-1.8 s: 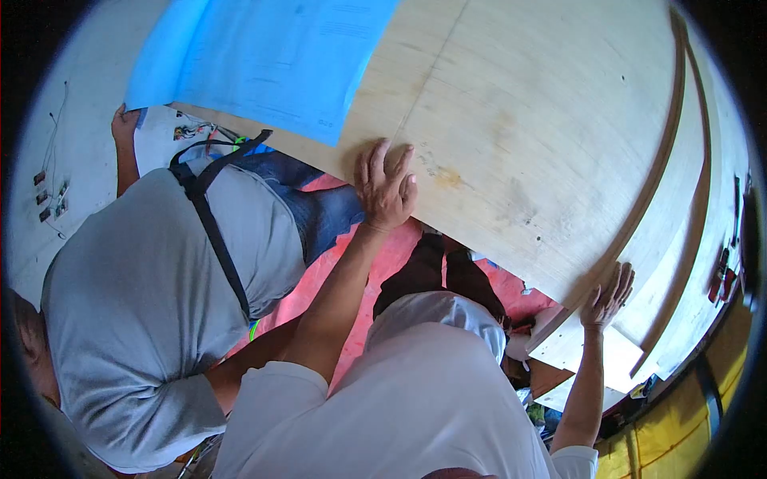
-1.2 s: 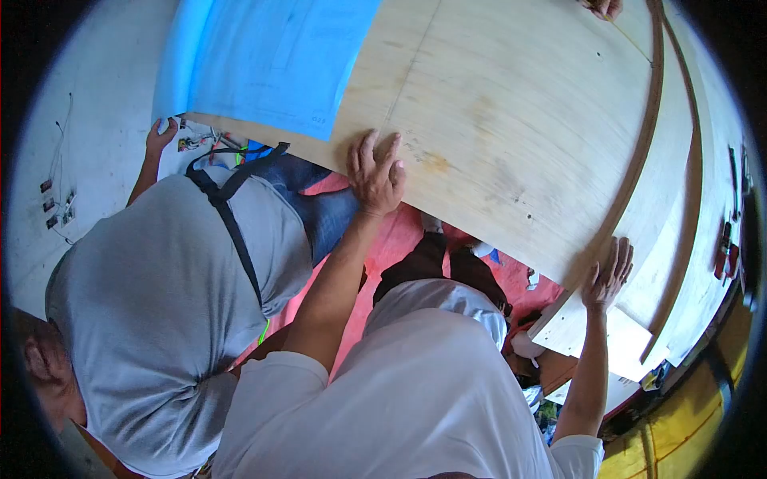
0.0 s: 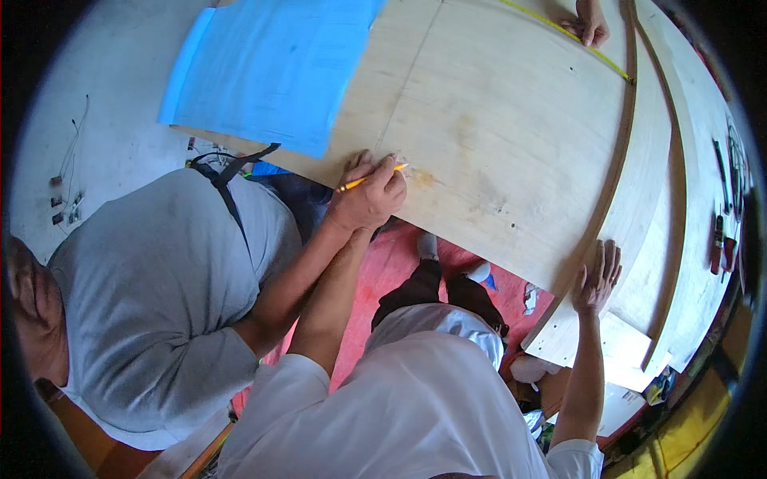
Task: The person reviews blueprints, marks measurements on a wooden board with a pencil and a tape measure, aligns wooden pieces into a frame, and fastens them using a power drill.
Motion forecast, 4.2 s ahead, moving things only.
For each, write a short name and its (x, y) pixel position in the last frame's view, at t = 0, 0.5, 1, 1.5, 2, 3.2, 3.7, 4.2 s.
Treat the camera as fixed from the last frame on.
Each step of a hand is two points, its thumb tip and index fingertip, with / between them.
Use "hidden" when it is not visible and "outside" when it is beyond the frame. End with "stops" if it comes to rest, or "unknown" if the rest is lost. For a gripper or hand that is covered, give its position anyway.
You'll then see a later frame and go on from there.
left hand: (395, 185)/(395, 169) (390, 179)/(393, 155) (394, 182)/(395, 158) (403, 200)/(411, 178) stops

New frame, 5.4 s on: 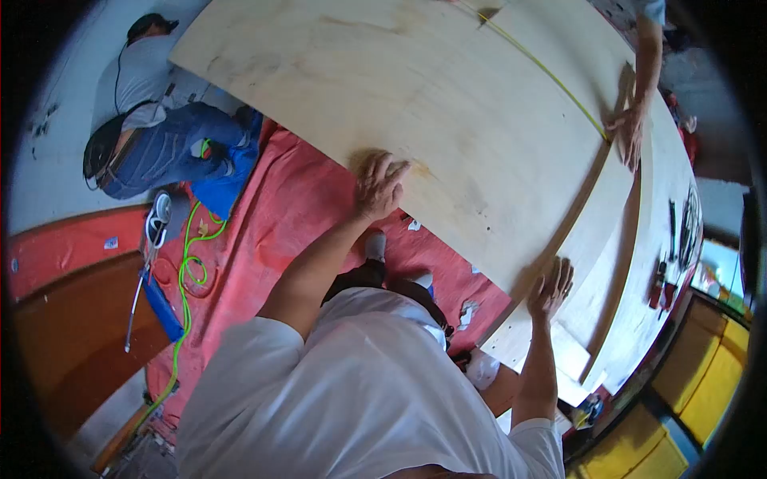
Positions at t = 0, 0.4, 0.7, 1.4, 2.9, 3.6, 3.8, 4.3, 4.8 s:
triangular wooden frame: (584, 251) (584, 251) (584, 251) (584, 251) (581, 257) (566, 237) (564, 243) (577, 262) (576, 258)
left hand: (398, 184)/(407, 163) (398, 183)/(409, 162) (399, 183)/(410, 162) (453, 262)/(460, 240) (502, 319)/(495, 307) (532, 265)/(533, 250) (559, 230)/(553, 208) (589, 228)/(587, 204) (585, 245)/(580, 224)
right hand: (542, 274)/(560, 259) (543, 273)/(560, 258) (541, 276)/(561, 260) (558, 294)/(581, 288) (559, 311)/(563, 304) (563, 376)/(563, 386) (562, 386)/(559, 390) (556, 397)/(549, 381) (553, 393)/(554, 373)

